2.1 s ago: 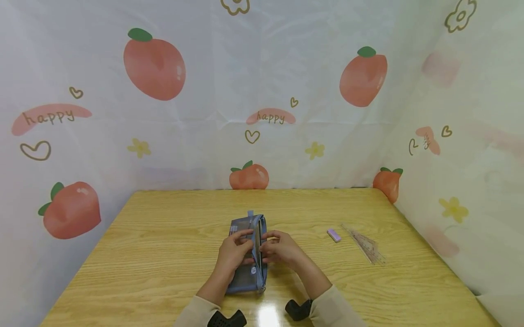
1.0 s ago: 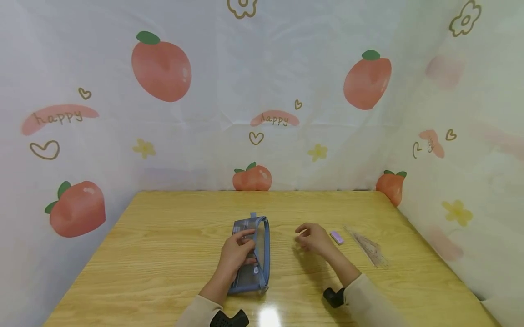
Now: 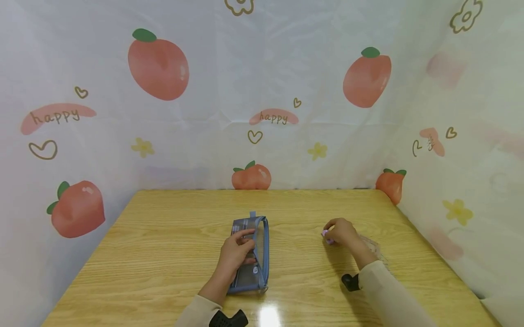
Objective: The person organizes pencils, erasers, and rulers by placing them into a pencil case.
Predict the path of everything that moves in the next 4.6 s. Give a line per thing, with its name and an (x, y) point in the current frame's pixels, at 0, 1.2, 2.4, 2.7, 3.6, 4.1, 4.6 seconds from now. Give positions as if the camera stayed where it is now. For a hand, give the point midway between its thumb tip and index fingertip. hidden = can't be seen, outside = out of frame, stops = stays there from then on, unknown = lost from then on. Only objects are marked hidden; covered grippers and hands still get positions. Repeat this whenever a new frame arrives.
purple eraser: (327, 236) (283, 244) (262, 249) stops
right hand: (323, 234) (281, 242) (259, 247) (266, 247) (368, 240) stops

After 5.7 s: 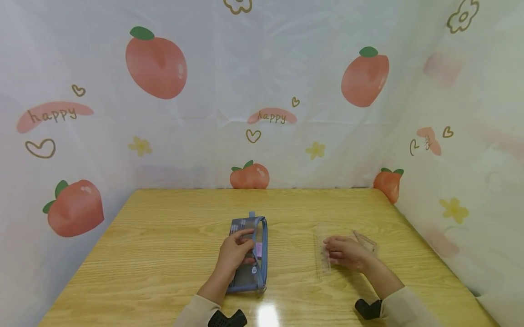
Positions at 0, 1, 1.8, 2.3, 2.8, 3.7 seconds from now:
clear straight ruler: (323, 251) (281, 256) (271, 253) (264, 253) (261, 252) hidden
right hand: (324, 245) (283, 250) (271, 248) (268, 249) (262, 251) (311, 236)

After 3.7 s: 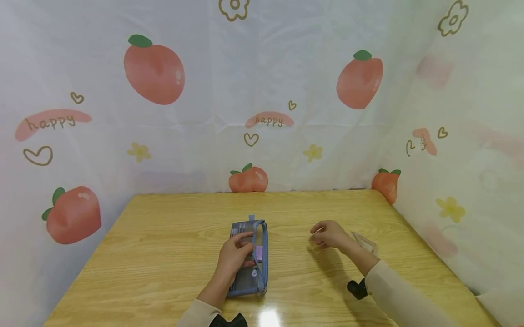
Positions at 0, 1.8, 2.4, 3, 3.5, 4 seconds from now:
clear triangle set square: (368, 244) (366, 248) (364, 249) (344, 251) (323, 254) (303, 256)
right hand: (310, 237) (369, 245) (367, 245) (347, 245) (328, 247) (309, 248)

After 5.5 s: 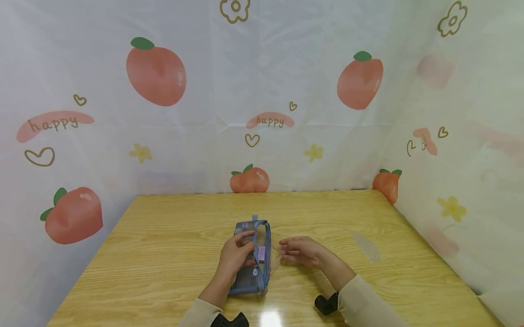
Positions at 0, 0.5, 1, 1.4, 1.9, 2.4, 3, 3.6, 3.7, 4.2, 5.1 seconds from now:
clear triangle set square: (272, 258) (267, 256) (264, 255) (261, 255) hidden hidden hidden hidden hidden hidden hidden
right hand: (281, 248) (277, 249) (272, 251) (270, 252) (318, 240) (367, 243) (369, 251) (366, 251) (366, 251) (369, 251) (374, 246)

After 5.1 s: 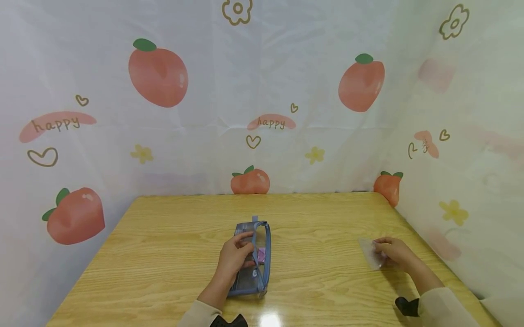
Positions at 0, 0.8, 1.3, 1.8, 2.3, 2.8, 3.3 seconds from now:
translucent protractor: (372, 253) (353, 255) (336, 252) (316, 253) (294, 253) (275, 252) hidden
right hand: (375, 248) (359, 247) (342, 249) (323, 250) (301, 250) (284, 252) unknown

